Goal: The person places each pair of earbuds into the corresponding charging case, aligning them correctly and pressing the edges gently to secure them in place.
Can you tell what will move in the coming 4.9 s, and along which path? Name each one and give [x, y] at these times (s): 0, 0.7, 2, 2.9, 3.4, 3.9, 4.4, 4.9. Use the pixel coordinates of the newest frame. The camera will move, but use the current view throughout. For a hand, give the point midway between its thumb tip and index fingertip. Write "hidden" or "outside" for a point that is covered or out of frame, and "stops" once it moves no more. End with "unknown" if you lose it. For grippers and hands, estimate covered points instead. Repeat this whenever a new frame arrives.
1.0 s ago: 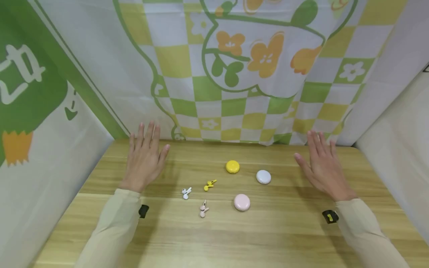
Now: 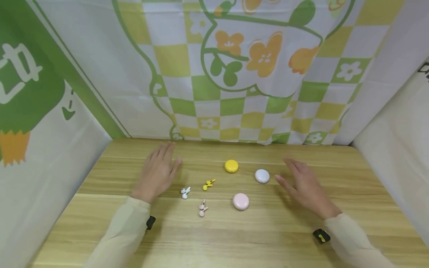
pink charging case: [241, 201] [241, 201] [241, 200] [241, 189] [241, 185] stops
left hand: [173, 151] [193, 163] [225, 185] [231, 189] [231, 184] [232, 180] stops
right hand: [273, 167] [249, 192] [236, 201] [236, 191] [238, 186] stops

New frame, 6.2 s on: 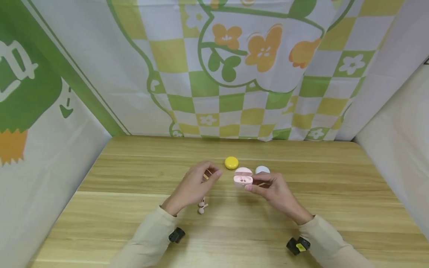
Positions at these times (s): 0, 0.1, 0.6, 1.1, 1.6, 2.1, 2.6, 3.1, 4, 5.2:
pink earbud: [202, 210] [202, 210] [202, 210] [202, 210] [203, 207] [205, 205] [205, 203] [207, 194] [218, 172] [232, 176]
left hand: [215, 172] [213, 174] [203, 188] [198, 201] [198, 208] [199, 206] [199, 203] [202, 194] [214, 171] [226, 176]

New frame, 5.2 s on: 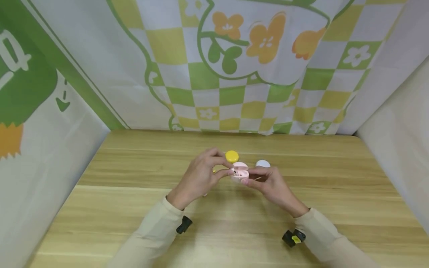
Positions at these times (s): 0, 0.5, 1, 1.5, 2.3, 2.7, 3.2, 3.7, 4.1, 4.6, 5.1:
pink earbud: [233, 171] [237, 173] [237, 173] [236, 173] [239, 173] [239, 173] stops
pink earbud: [205, 195] [205, 195] [205, 195] [205, 195] [205, 195] [205, 194] [204, 194] [204, 193] [204, 193] [205, 191] [221, 182]
left hand: [226, 171] [229, 173] [230, 173] [229, 173] [211, 177] [205, 187] [202, 193] [201, 193] [202, 192] [203, 193] [218, 182]
right hand: [235, 176] [234, 177] [234, 176] [234, 176] [240, 176] [240, 178] stops

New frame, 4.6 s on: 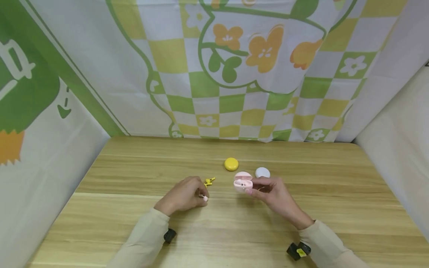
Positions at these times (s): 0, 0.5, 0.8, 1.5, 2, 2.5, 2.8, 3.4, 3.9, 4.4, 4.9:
pink earbud: [204, 198] [220, 188] [227, 182] [232, 180] [235, 178] [238, 179] [240, 179] [242, 178] [245, 179] stops
left hand: [203, 199] [218, 189] [224, 184] [229, 180] [232, 179] [236, 180] [237, 179] [237, 177] [240, 178] stops

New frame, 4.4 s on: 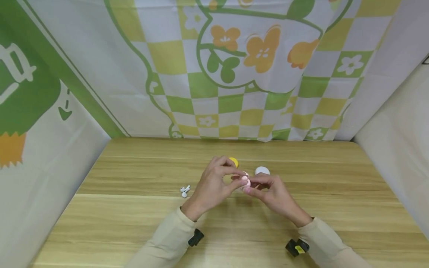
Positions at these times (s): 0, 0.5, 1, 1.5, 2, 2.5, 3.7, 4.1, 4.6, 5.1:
pink charging case: [245, 184] [244, 184] [243, 181] [242, 181] [241, 182] [242, 182] [242, 183] [245, 184] [270, 175] [294, 173]
left hand: [240, 178] [240, 178] [236, 173] [229, 169] [231, 176] [234, 179] [232, 181] [233, 180] [222, 174] [214, 173]
right hand: [236, 185] [236, 185] [237, 185] [238, 185] [237, 186] [237, 185] [235, 184] [238, 184] [263, 176] [284, 173]

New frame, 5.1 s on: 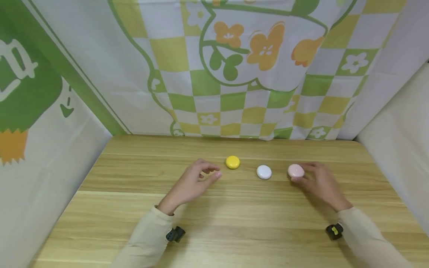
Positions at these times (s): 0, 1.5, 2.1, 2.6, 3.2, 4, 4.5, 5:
white charging case: [264, 172] [264, 172] [264, 172] [264, 171] [262, 169] [247, 175] [244, 177] [243, 174]
left hand: [216, 171] [209, 172] [208, 173] [210, 174] [220, 176] [232, 174] stops
right hand: [286, 172] [286, 167] [262, 171] [256, 173] [255, 171] [242, 178] [238, 180] [240, 177]

